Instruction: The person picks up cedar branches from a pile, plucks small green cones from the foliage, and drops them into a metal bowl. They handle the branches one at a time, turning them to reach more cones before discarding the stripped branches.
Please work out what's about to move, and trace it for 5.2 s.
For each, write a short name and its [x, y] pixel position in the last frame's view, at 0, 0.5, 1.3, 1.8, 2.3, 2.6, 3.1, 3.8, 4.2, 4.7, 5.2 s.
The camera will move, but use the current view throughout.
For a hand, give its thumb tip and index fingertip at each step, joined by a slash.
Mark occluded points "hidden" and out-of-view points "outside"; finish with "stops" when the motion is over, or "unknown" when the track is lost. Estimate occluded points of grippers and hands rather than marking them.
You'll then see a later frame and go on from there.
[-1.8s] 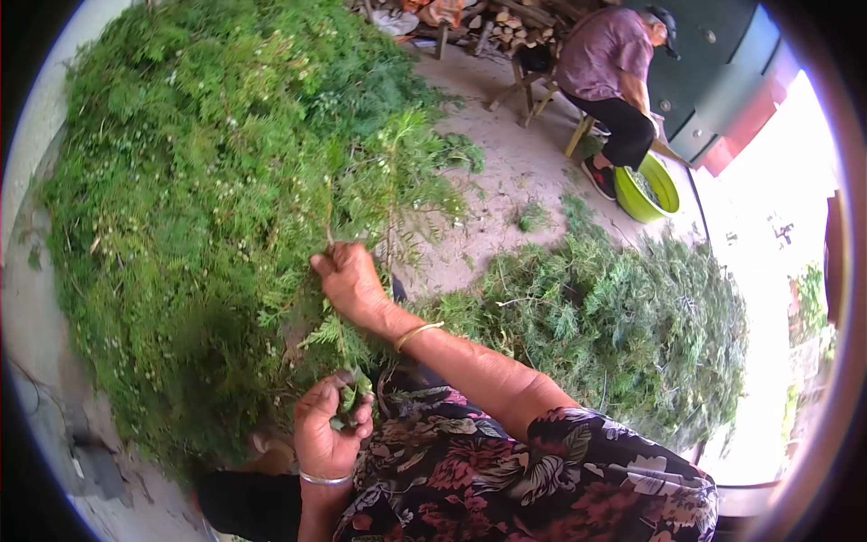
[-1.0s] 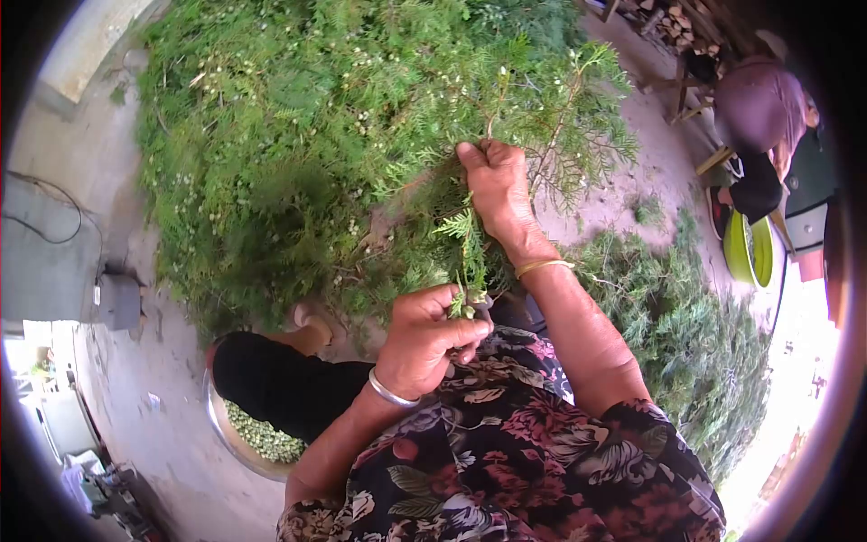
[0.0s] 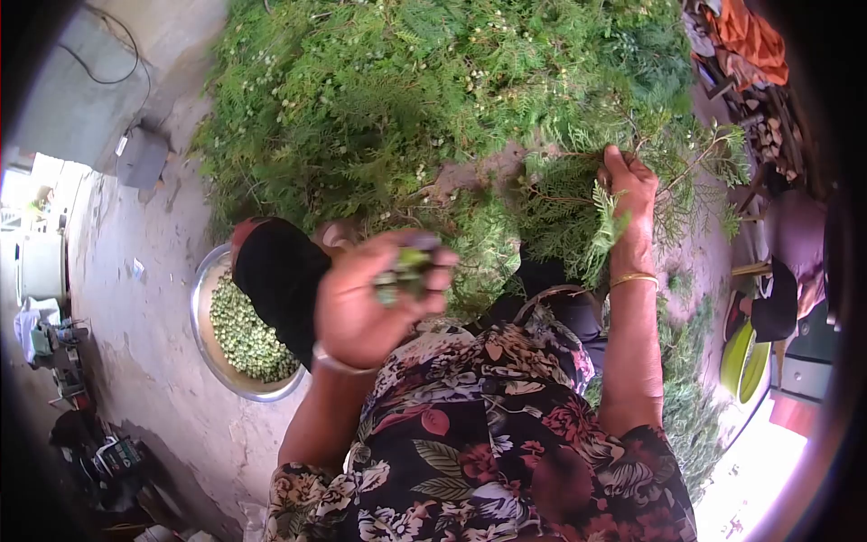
green cedar branch: [616, 196] [631, 191] [663, 177] [663, 162] [657, 176] [653, 183] [644, 177] [626, 186] [623, 170] [622, 174] [638, 183]
handful of small green cones: hidden hidden hidden hidden hidden [545, 216] [478, 203] [440, 182] [418, 171] [413, 178] [408, 185]
left hand: [382, 247]/[427, 234] [212, 294]/[187, 288] [601, 257]/[588, 254] [519, 177]/[510, 152] [567, 166]/[576, 133] [566, 182]/[567, 169] [485, 174]/[491, 169] [461, 143]/[465, 143] [381, 131]/[429, 142] [518, 204]/[511, 199] [396, 141]/[424, 140]
right hand: [607, 144]/[605, 159] [605, 150]/[608, 179] [656, 141]/[661, 166] [664, 143]/[683, 166] [630, 155]/[635, 192] [612, 168]/[610, 196] [622, 154]/[622, 186] [588, 174]/[594, 199] [593, 152]/[609, 187] [595, 148]/[605, 192] [594, 162]/[592, 179]

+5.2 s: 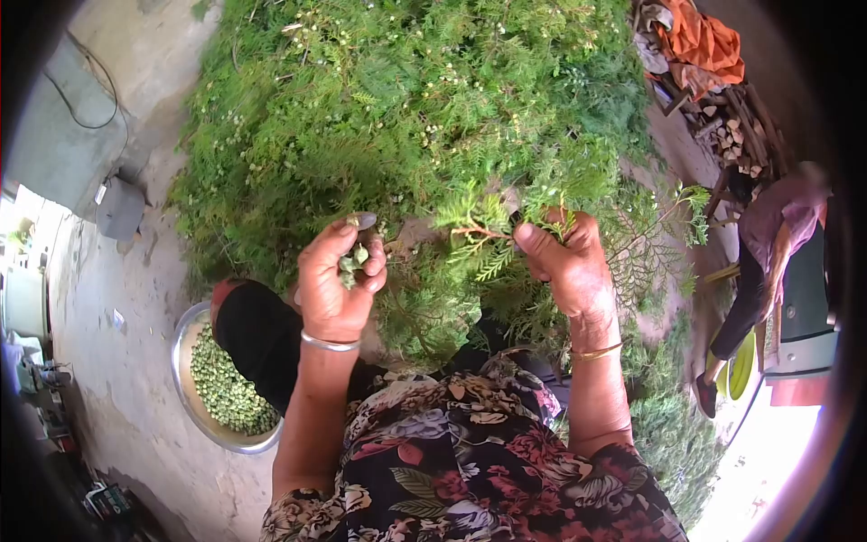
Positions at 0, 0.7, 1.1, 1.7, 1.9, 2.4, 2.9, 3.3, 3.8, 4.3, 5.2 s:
green cedar branch: [562, 237] [582, 241] [564, 238] [561, 253] [560, 263] [561, 270] [575, 272] [569, 278] [553, 260] [554, 256] [571, 266]
left hand: [340, 222]/[365, 219] [467, 251]/[475, 235] [381, 276]/[384, 273] [192, 371]/[178, 369] [178, 372]/[176, 373] [455, 253]/[452, 237] [488, 258]/[484, 249] [474, 252]/[472, 252] [412, 220]/[415, 221] [181, 338]/[166, 341] [466, 285]/[469, 273]
right hand: [517, 225]/[518, 239] [472, 283]/[483, 280] [519, 225]/[515, 228] [613, 218]/[600, 239] [617, 241]/[607, 260] [626, 304]/[608, 270] [606, 275]/[584, 293] [578, 297]/[561, 301] [490, 256]/[494, 239] [483, 271]/[494, 230] [580, 266]/[597, 261]

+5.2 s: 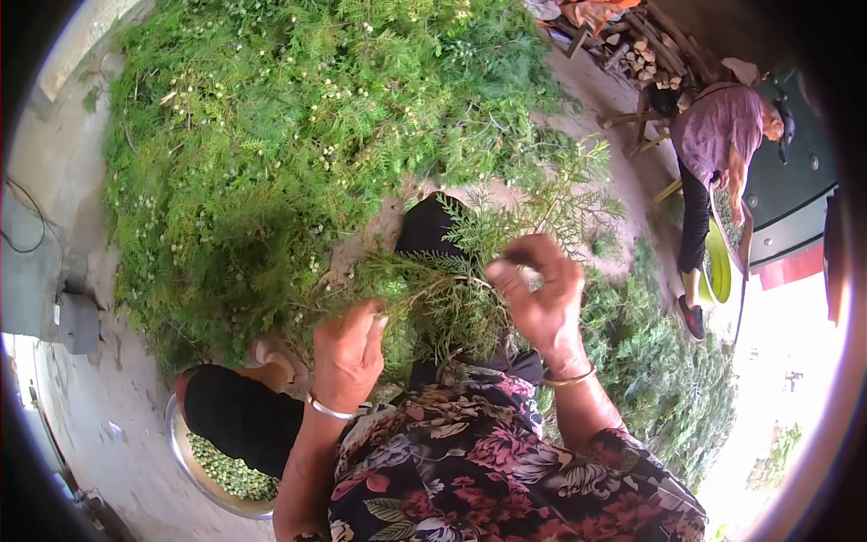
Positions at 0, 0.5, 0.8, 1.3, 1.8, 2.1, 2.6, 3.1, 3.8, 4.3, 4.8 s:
green cedar branch: [481, 264] [480, 255] [491, 260] [383, 313] [358, 307] [351, 333] [366, 259] [325, 257] [360, 256] [335, 280] [357, 272]
left hand: [380, 317]/[379, 304] [389, 353]/[385, 336] [363, 378]/[361, 363] [228, 433]/[191, 411] [414, 425]/[364, 419] [361, 426]/[351, 422] [407, 393]/[414, 397] [400, 347]/[390, 370] [363, 418]/[362, 405] [423, 390]/[411, 380] [284, 421]/[299, 414]
right hand: [488, 264]/[510, 249] [517, 215]/[513, 218] [548, 210]/[518, 229] [409, 243]/[412, 298] [359, 261]/[366, 232] [368, 245]/[364, 247] [389, 215]/[389, 214] [350, 245]/[361, 236] [373, 221]/[377, 210] [380, 219]/[374, 211] [361, 211]/[358, 249]

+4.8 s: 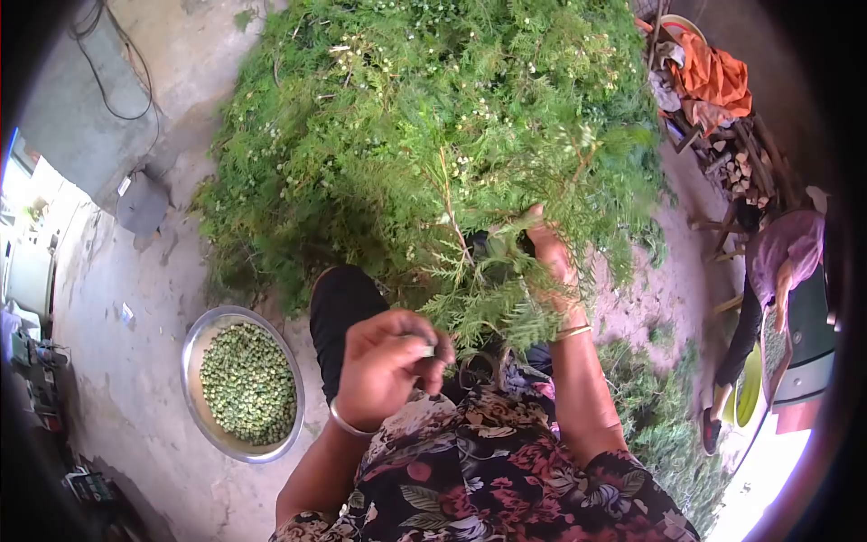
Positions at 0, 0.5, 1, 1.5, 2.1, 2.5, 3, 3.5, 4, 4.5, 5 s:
green cedar branch: [504, 251] [502, 262] [508, 250] [503, 255] [499, 264] [505, 268] [492, 273] [468, 275] [459, 268] [460, 254] [500, 226]
handful of small green cones: hidden hidden [406, 247] [393, 264] [378, 283] [368, 296] hidden hidden hidden hidden hidden
left hand: [415, 339]/[430, 339] [395, 255]/[404, 250] [395, 213]/[420, 216] [384, 248]/[384, 241] [414, 265]/[413, 272] [342, 274]/[385, 266] [439, 274]/[459, 278] [450, 283]/[458, 285] [211, 369]/[194, 360] [426, 347]/[412, 308] [510, 336]/[516, 288]
right hand: [531, 203]/[508, 234] [547, 225]/[534, 263] [511, 217]/[487, 247] [521, 229]/[516, 253] [506, 229]/[500, 257] [535, 216]/[525, 235] [469, 258]/[459, 261] [466, 252]/[456, 261] [483, 224]/[471, 244] [467, 232]/[468, 229] [523, 208]/[513, 202]

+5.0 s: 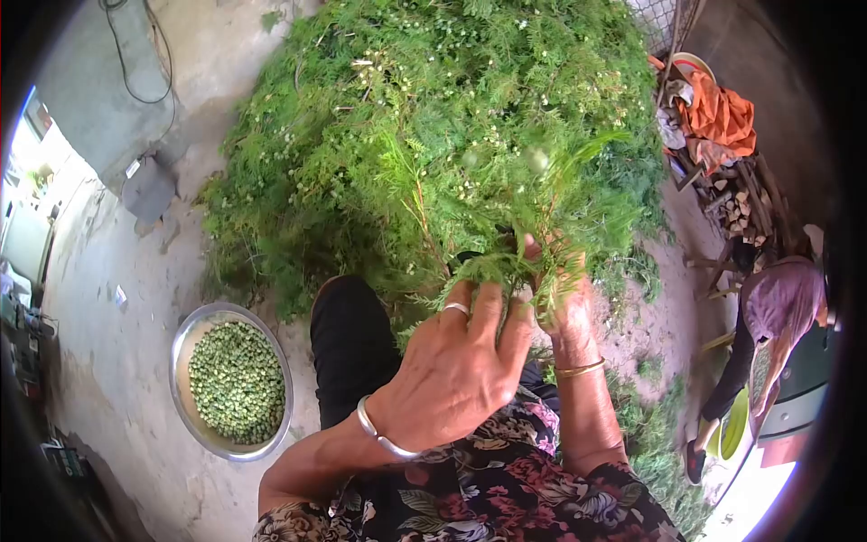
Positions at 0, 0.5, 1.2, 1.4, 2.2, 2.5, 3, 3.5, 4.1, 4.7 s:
green cedar branch: [508, 251] [505, 273] [528, 274] [530, 276] [538, 299] [550, 298] [521, 290] [518, 268] [512, 267] [539, 279]
left hand: [509, 351]/[519, 307] [449, 305]/[440, 289] [471, 233]/[469, 223] [476, 245]/[473, 236] [468, 246]/[477, 237] [505, 248]/[515, 247] [400, 162]/[410, 171] [462, 183]/[475, 190] [473, 178]/[482, 188] [495, 248]/[487, 231]
right hand: [530, 236]/[520, 229] [574, 225]/[541, 233] [577, 249]/[535, 279] [572, 260]/[525, 272] [591, 287]/[530, 295] [583, 293]/[530, 315] [573, 281]/[540, 283] [525, 255]/[503, 282] [498, 259]/[488, 265] [515, 274]/[516, 267]

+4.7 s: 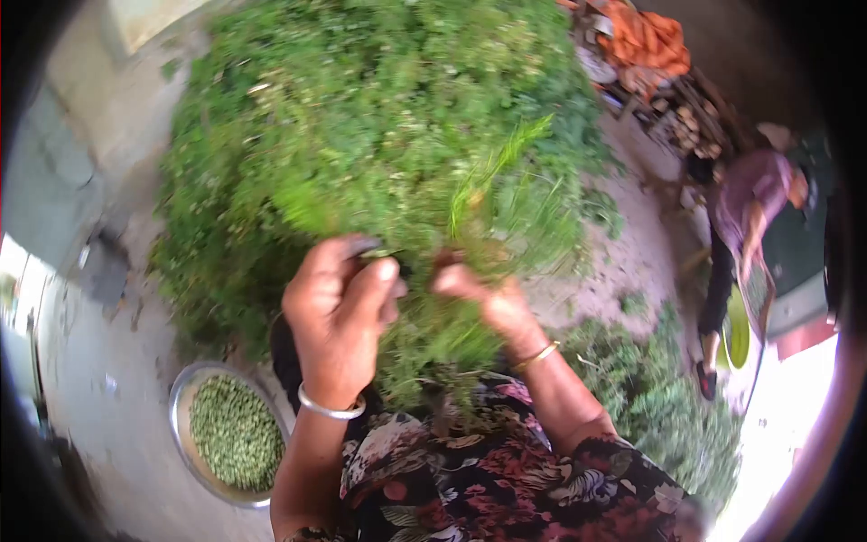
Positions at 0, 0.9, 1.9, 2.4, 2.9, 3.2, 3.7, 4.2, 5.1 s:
green cedar branch: [461, 271] [428, 241] [408, 274] [381, 288] [371, 296] [400, 290] [457, 276] [448, 257] [384, 290]
left hand: [386, 262]/[376, 244] [378, 261]/[426, 256] [378, 241]/[361, 236] [329, 257]/[316, 256] [304, 262]/[296, 261] [344, 266]/[341, 261] [416, 239]/[412, 230] [327, 187]/[329, 175] [334, 279]/[328, 273]
right hand: [429, 275]/[434, 263] [428, 250]/[430, 253] [439, 274]/[443, 252] [414, 291]/[417, 263] [395, 294]/[399, 267] [416, 290]/[423, 267] [473, 273]/[486, 255] [494, 275]/[499, 255] [438, 299]/[432, 271]

